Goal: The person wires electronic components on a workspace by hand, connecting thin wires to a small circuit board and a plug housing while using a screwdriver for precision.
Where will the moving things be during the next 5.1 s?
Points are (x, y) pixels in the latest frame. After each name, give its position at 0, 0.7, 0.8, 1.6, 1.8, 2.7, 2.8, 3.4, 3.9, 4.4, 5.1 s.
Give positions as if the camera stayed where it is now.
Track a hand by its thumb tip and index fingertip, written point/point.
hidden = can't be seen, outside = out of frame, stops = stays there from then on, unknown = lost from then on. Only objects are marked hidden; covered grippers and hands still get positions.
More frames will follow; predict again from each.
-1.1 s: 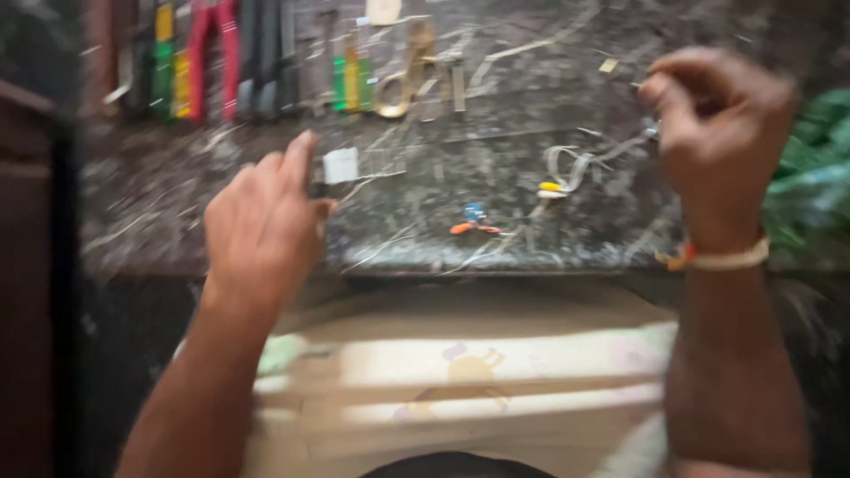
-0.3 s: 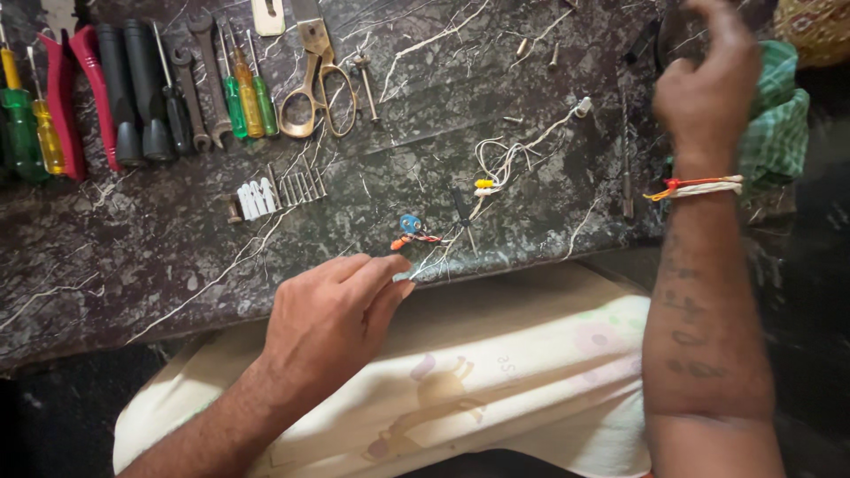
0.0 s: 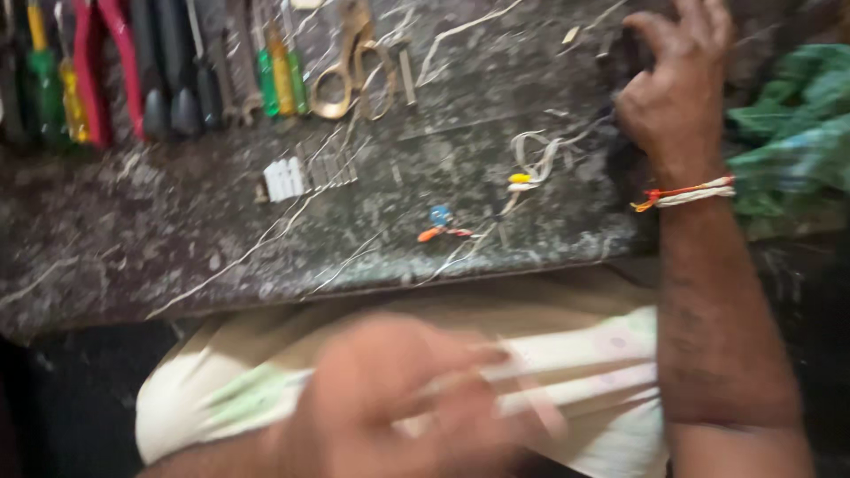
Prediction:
small metal screw: hidden hidden hidden hidden hidden (421, 243) (418, 244) (425, 238) (433, 233) (435, 230) hidden
thin metal nail: hidden hidden hidden hidden hidden hidden hidden hidden hidden (392, 188) (376, 180)
left hand: (464, 414)/(475, 372) (535, 423)/(564, 416) (535, 430)/(562, 414) (442, 313)/(462, 290) (427, 258)/(434, 212) (427, 256)/(419, 243) (425, 255)/(416, 243) (424, 256)/(416, 248) (422, 258)/(412, 246) (403, 266)/(391, 236) (386, 287)/(368, 228)
right hand: (658, 86)/(641, 37) (640, 95)/(620, 66) (638, 97)/(615, 72) (563, 110)/(565, 107) (458, 201)/(458, 188) (602, 81)/(600, 41) (632, 63)/(637, 11) (619, 55)/(611, 49) (616, 61)/(612, 58) (405, 191)/(412, 184) (388, 192)/(387, 183)

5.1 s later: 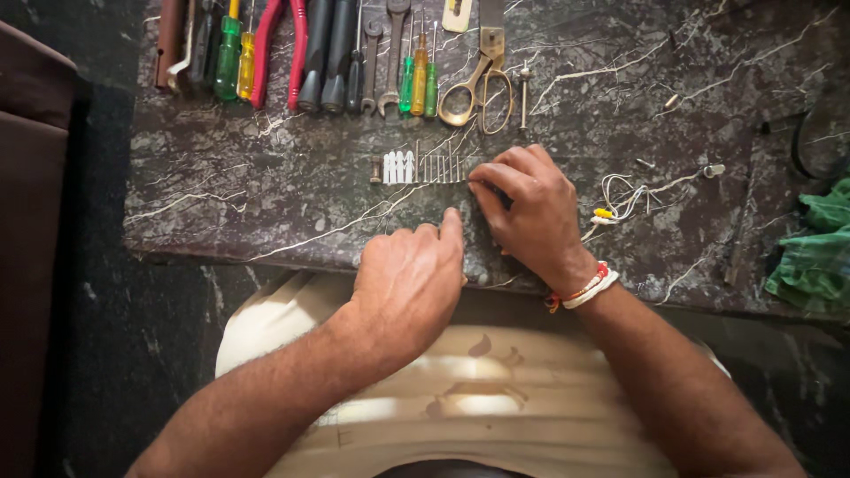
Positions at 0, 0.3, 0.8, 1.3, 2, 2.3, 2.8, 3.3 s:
left hand: (452, 272)/(447, 214) (448, 266)/(448, 217) (460, 273)/(448, 222) (463, 272)/(449, 213) (460, 263)/(444, 208) (459, 264)/(443, 206) (475, 252)/(473, 214) (514, 240)/(525, 219)
right hand: (474, 186)/(476, 177) (471, 186)/(472, 176) (472, 185)/(473, 179) (470, 185)/(470, 180) (469, 187)/(468, 181) (467, 186)/(469, 180) (684, 100)/(678, 81) (657, 126)/(650, 127)

